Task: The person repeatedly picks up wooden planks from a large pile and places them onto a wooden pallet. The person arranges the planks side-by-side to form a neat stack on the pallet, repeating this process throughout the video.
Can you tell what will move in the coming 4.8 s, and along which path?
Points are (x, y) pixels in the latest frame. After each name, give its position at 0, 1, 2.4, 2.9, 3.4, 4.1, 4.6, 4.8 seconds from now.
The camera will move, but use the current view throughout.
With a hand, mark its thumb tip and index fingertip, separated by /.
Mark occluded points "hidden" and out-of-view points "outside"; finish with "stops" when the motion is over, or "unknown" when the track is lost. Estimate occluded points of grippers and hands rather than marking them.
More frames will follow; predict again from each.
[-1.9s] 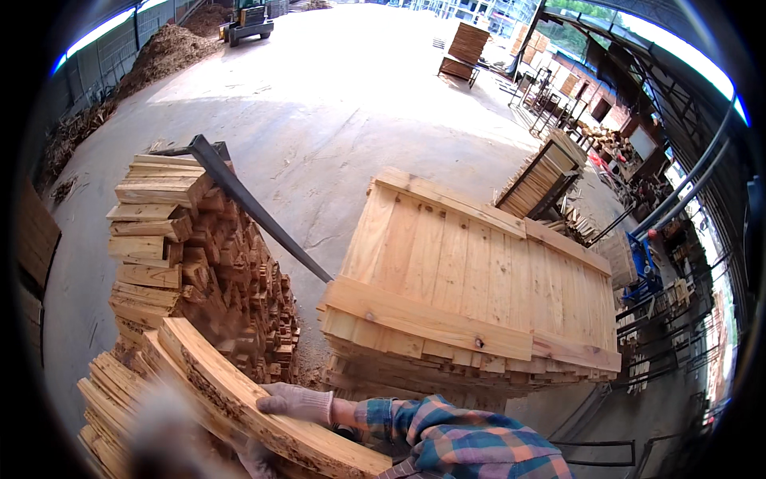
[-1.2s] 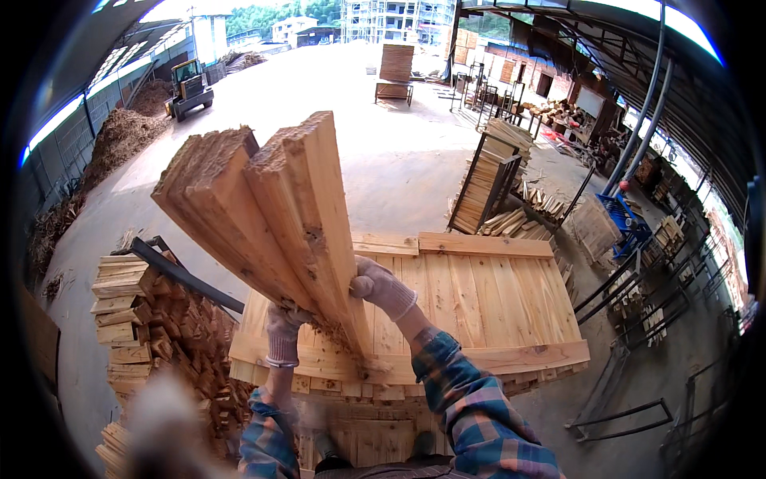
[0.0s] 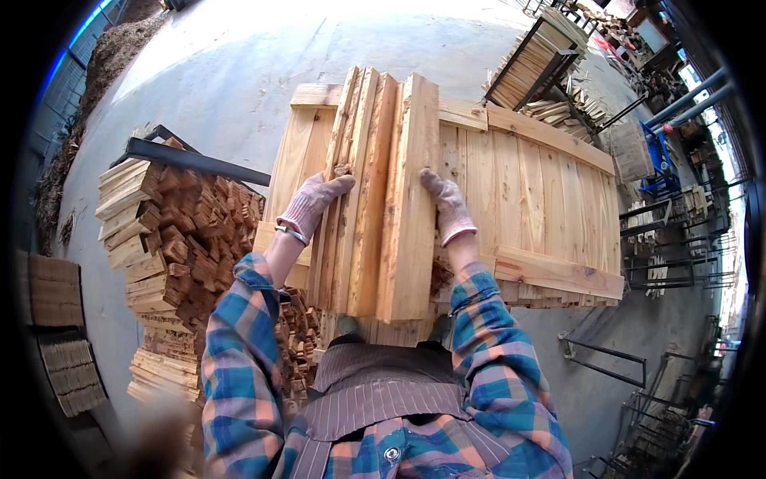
large bundle of wooden planks: (377, 194) (379, 188) (380, 200) (396, 193) (396, 201) (374, 196) (385, 196) (390, 199)
single wooden plank with an orange edge: hidden (473, 196) hidden (405, 192) (489, 205) (490, 209) stops
left hand: (355, 178)/(352, 183) (293, 181)/(291, 177) (351, 207)/(334, 178) (357, 205)/(343, 180) (332, 195)/(306, 167) (282, 183)/(282, 185) (254, 184)/(259, 193) (257, 182)/(262, 189)
right hand: (426, 170)/(416, 175) (464, 196)/(500, 165) (363, 191)/(370, 147) (409, 181)/(427, 151) (497, 201)/(493, 192) (494, 201)/(494, 195) (494, 201)/(502, 185) (498, 208)/(504, 194)

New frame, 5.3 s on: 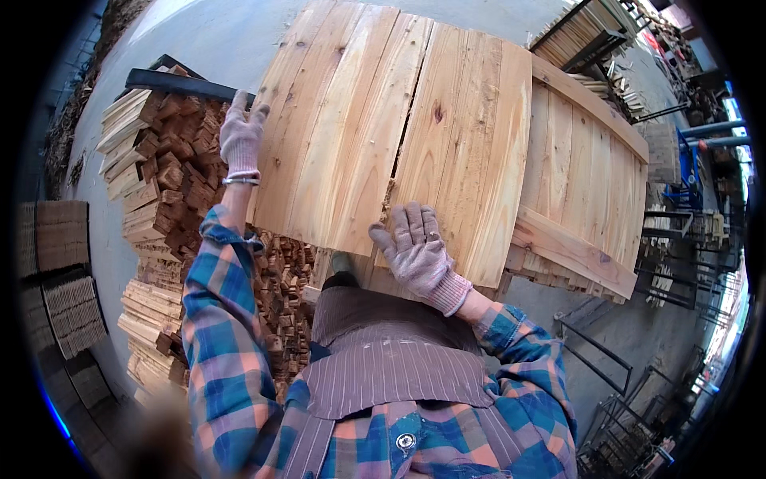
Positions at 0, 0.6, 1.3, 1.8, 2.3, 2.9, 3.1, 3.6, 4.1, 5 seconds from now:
large bundle of wooden planks: (381, 132) (390, 158) (368, 159) (372, 155) (361, 146) (292, 238) (292, 238) (361, 141) (349, 104) (349, 104)
single wooden plank with an orange edge: (507, 165) (507, 165) (507, 165) (507, 165) (500, 157) (444, 202) (301, 280) (347, 252) (344, 280) (495, 151)
left hand: (262, 102)/(241, 94) (386, 217)/(382, 199) (395, 197)/(385, 192) (253, 125)/(221, 122) (250, 127)/(241, 127) (299, 286)/(291, 233) (291, 263)/(299, 255) (290, 220)/(299, 216) (288, 249)/(302, 237) (411, 168)/(387, 129)
right hand: (390, 251)/(381, 222) (404, 244)/(393, 222) (428, 238)/(411, 216) (409, 252)/(409, 207) (491, 166)/(517, 141) (472, 246)/(476, 202) (371, 312)/(350, 285) (458, 176)/(475, 142) (416, 235)/(421, 179) (505, 130)/(503, 134)

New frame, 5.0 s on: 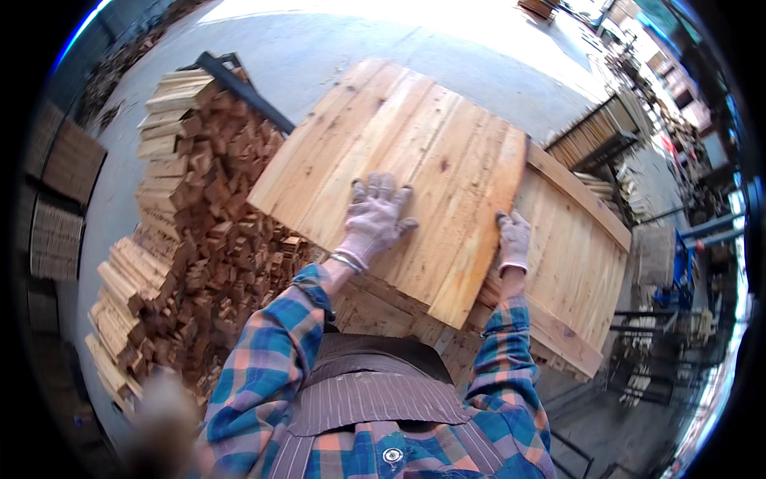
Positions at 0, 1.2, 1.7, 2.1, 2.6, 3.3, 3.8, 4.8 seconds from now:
single wooden plank with an orange edge: (488, 228) hidden hidden hidden (482, 213) stops
small bundle of wooden planks: hidden (116, 295) (116, 289) (149, 302) (231, 221) (566, 275) (558, 276) (537, 262)
left hand: (413, 223)/(404, 186) (142, 328)/(155, 327) (146, 325)/(158, 312) (179, 319)/(188, 305) (224, 254)/(253, 242) (552, 262)/(546, 267) (522, 248)/(512, 231) (486, 237)/(472, 202)
right hand: (502, 213)/(499, 216) (149, 290)/(150, 264) (133, 306)/(131, 280) (188, 314)/(181, 290) (252, 304)/(272, 215) (558, 268)/(567, 257) (568, 296)/(602, 280) (567, 272)/(580, 265)

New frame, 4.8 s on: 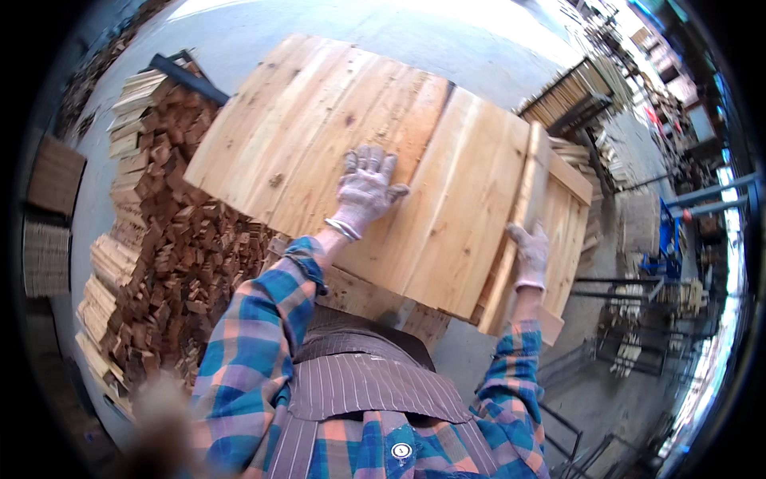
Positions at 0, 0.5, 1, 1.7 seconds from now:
small bundle of wooden planks: (467, 213) (439, 236) hidden hidden
left hand: (406, 189)/(390, 154) (358, 195)/(337, 162) (137, 327)/(134, 348) (101, 330)/(97, 348)
right hand: (511, 227)/(531, 220) (486, 215)/(499, 184) (228, 261)/(224, 243) (110, 322)/(117, 327)

